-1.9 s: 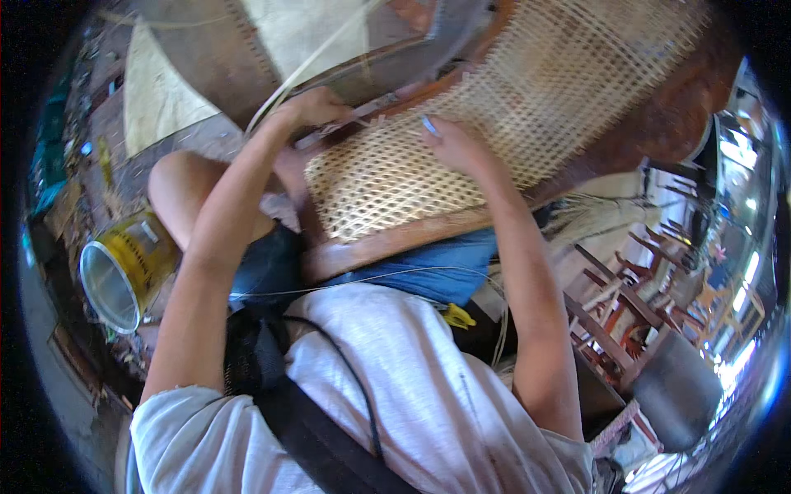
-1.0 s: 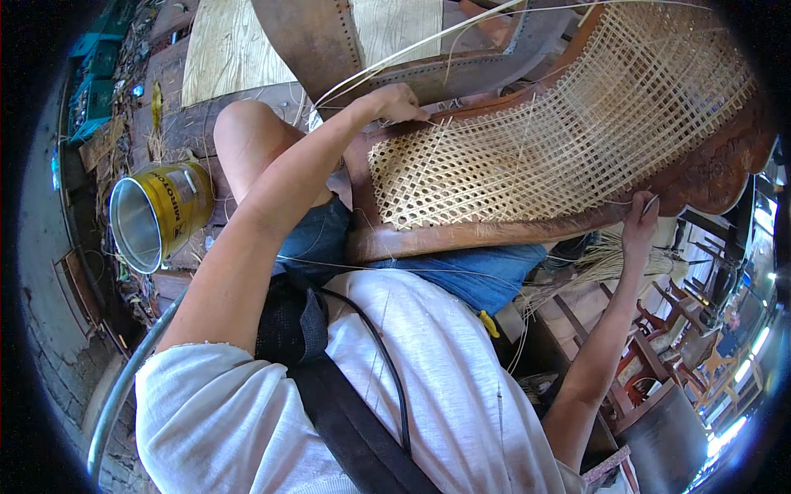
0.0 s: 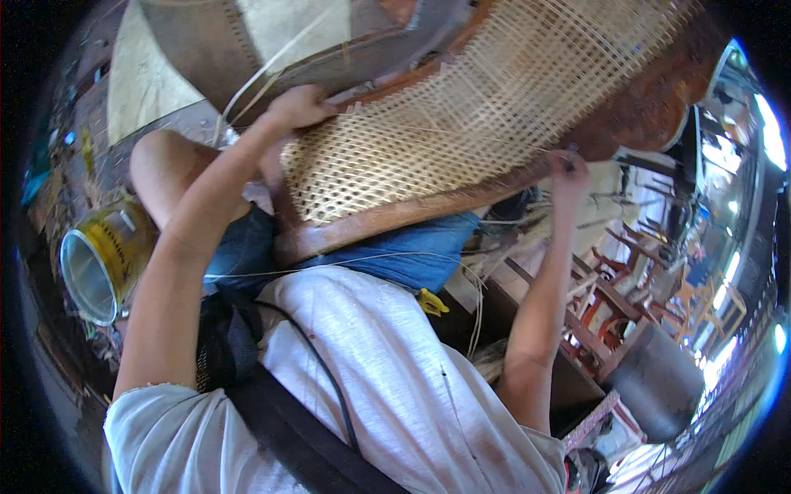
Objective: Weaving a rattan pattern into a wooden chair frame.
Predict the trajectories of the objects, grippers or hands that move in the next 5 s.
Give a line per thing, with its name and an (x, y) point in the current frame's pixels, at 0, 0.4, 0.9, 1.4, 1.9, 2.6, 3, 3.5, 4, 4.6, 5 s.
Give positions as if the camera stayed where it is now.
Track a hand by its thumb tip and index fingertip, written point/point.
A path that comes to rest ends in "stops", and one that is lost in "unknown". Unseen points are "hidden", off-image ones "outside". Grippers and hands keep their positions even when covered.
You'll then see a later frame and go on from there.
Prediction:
small silver metal weaving tool: (570, 161) (506, 112) (424, 137) (421, 135) (494, 122) hidden hidden (491, 128) (491, 140) (492, 154) (492, 165)
thin rattan weaving strand: (445, 133) (461, 89) (408, 122) (401, 119) (474, 121) (425, 129) (432, 130) (471, 124) (439, 136) (439, 136) (438, 127)
left hand: (328, 110)/(321, 105) (439, 74)/(437, 83) (390, 108)/(390, 105) (389, 109)/(390, 107) (448, 123)/(443, 122) (415, 117)/(410, 120) (418, 126)/(420, 124) (441, 122)/(441, 113) (428, 120)/(426, 124) (434, 137)/(434, 131) (396, 130)/(391, 122)
right hand: (554, 156)/(560, 155) (486, 112)/(492, 116) (436, 139)/(439, 131) (426, 137)/(434, 129) (485, 124)/(511, 127) (443, 133)/(443, 126) (434, 135)/(448, 129) (497, 127)/(518, 131) (459, 138)/(461, 130) (446, 137)/(464, 128) (483, 122)/(472, 130)

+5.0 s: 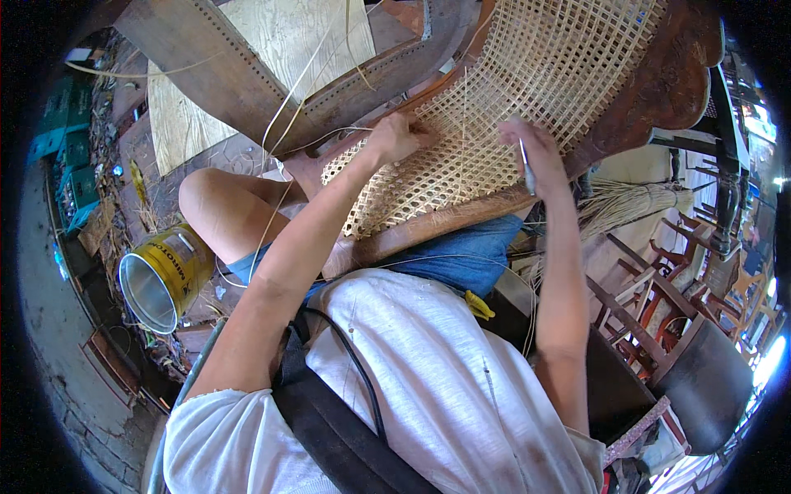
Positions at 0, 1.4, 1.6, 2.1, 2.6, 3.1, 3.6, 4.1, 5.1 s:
small silver metal weaving tool: (526, 167) hidden hidden hidden hidden (501, 150) (535, 160) (566, 170) (542, 131)
thin rattan weaving strand: (470, 133) (482, 142) (476, 140) (482, 140) (487, 141) (493, 141) (484, 145) (500, 144) (515, 145)
left hand: (430, 141)/(425, 134) (469, 131)/(466, 129) (462, 128)/(459, 126) (434, 130)/(442, 128) (481, 136)/(472, 134) (480, 134)/(478, 136) (476, 133)/(473, 136) (471, 147)/(474, 144) (469, 143)/(469, 132)
right hand: (511, 124)/(503, 133) (503, 148)/(510, 142) (493, 150)/(498, 145) (474, 138)/(477, 138) (541, 132)/(544, 135) (517, 147)/(522, 145) (503, 143)/(505, 140) (533, 142)/(538, 141) (550, 151)/(547, 155)

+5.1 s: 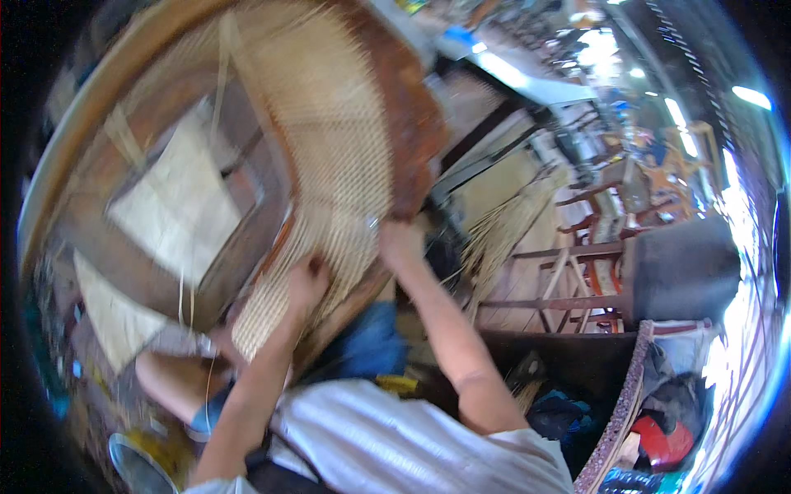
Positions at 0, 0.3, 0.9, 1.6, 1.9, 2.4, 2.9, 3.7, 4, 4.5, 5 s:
small silver metal weaving tool: (373, 224) (391, 219) (405, 215) (403, 207) (373, 206) (361, 252) (361, 248) (361, 240) (399, 217) (370, 230) (414, 243)
thin rattan weaving strand: (358, 247) (362, 245) (365, 249) (362, 223) (355, 220) (350, 250) hidden hidden (371, 248) (355, 251) (378, 253)
left hand: (323, 265)/(321, 257) (327, 273)/(326, 249) (316, 281)/(327, 259) (324, 236)/(328, 225) (342, 221)/(356, 222) (337, 248)/(336, 247) (333, 251)/(336, 246) (337, 258)/(337, 255) (341, 263)/(344, 253) (333, 272)/(341, 255) (338, 263)/(345, 254)
right hand: (386, 235)/(388, 238) (394, 230)/(399, 229) (396, 216)/(407, 222) (386, 207)/(398, 218) (356, 210)/(375, 218) (367, 249)/(371, 244) (361, 251)/(366, 249) (358, 245)/(368, 245) (393, 225)/(403, 227) (368, 226)/(375, 226) (401, 242)/(408, 243)

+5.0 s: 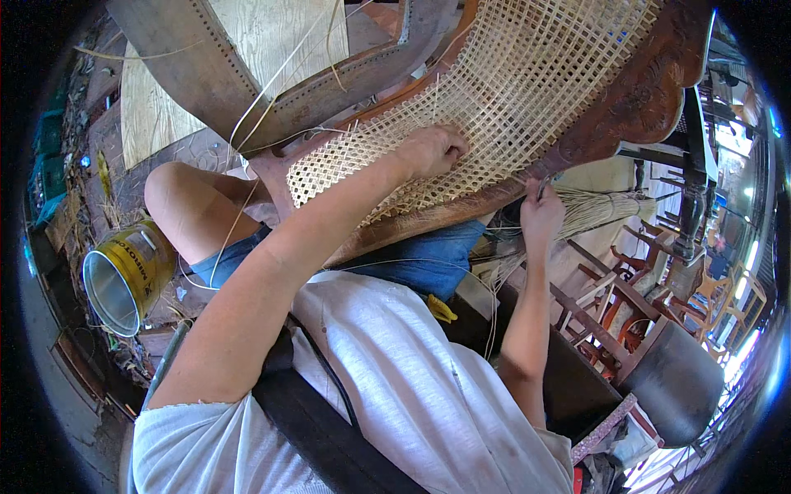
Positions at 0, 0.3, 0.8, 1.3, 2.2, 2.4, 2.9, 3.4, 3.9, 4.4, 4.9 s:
small silver metal weaving tool: (541, 188) (544, 139) (509, 150) hidden hidden (569, 168) (508, 158) (509, 156) (509, 155) (510, 154) (557, 138)
thin rattan weaving strand: (501, 172) (499, 149) (492, 144) (479, 148) (486, 156) (529, 164) (499, 149) (492, 154) (504, 149) (518, 143) (533, 137)
left hand: (452, 154)/(464, 149) (452, 149)/(463, 144) (478, 135)/(477, 137) (464, 137)/(461, 141) (474, 156)/(476, 152) (473, 158)/(473, 152) (490, 139)/(488, 143) (481, 143)/(477, 147) (485, 162)/(483, 157) (479, 160)/(475, 154) (510, 132)/(516, 139)
right hand: (531, 178)/(534, 182) (538, 138)/(546, 140) (510, 149)/(519, 159) (497, 160)/(502, 158) (493, 157)/(514, 159) (547, 170)/(568, 178) (517, 156)/(525, 161) (506, 161)/(509, 161) (508, 162)/(516, 165) (505, 158)/(514, 156) (548, 131)/(550, 135)

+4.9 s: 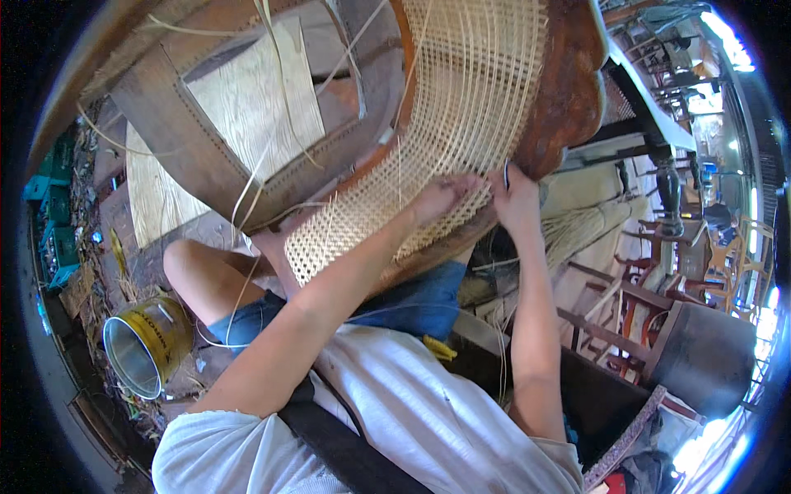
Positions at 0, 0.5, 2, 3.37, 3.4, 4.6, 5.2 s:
small silver metal weaving tool: (507, 174) (478, 210) hidden hidden hidden hidden hidden
thin rattan weaving strand: (487, 180) (468, 205) hidden (495, 214) (498, 210) (489, 211) (486, 202)
left hand: (468, 181)/(475, 185) (458, 200)/(453, 205) (485, 209)/(484, 210) (473, 216)/(474, 209) (473, 215)/(474, 208) (472, 197)/(477, 204) (481, 204)/(482, 205)
right hand: (496, 171)/(501, 173) (488, 209)/(493, 208) (504, 214)/(513, 204) (508, 208)/(520, 207) (515, 205)/(527, 205) (505, 202)/(508, 202) (499, 205)/(510, 203)

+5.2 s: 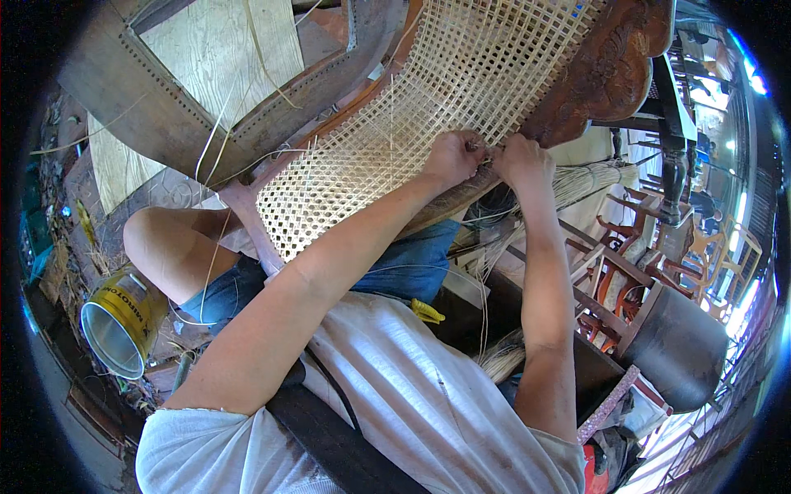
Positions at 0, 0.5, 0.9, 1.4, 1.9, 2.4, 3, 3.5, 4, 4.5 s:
small silver metal weaving tool: hidden hidden (467, 198) (477, 129) (491, 137) (497, 143) (495, 138) (486, 138) (455, 143) (265, 148)
yellow-handled scissors: (425, 311) (425, 311) (425, 311) (418, 309) (515, 203) (514, 200) (507, 185) (497, 190) (461, 271) (425, 299)
thin rattan weaving strand: (488, 149) (502, 148) (512, 153) (508, 152) (514, 150) hidden hidden hidden hidden hidden
left hand: (481, 150)/(481, 151) (473, 161)/(477, 142) (476, 223)/(479, 222) (489, 155)/(482, 144) (499, 153)/(493, 142) (503, 153)/(494, 140) (494, 149)/(488, 141) (492, 151)/(483, 142) (477, 164)/(459, 158) (280, 165)/(284, 163)
right hand: (501, 154)/(513, 153) (527, 145)/(545, 154) (487, 203)/(483, 203) (416, 314)/(411, 300) (511, 187)/(510, 185) (507, 177)/(511, 181) (499, 175)/(505, 147) (491, 177)/(502, 155) (446, 275)/(441, 271) (411, 300)/(410, 295)

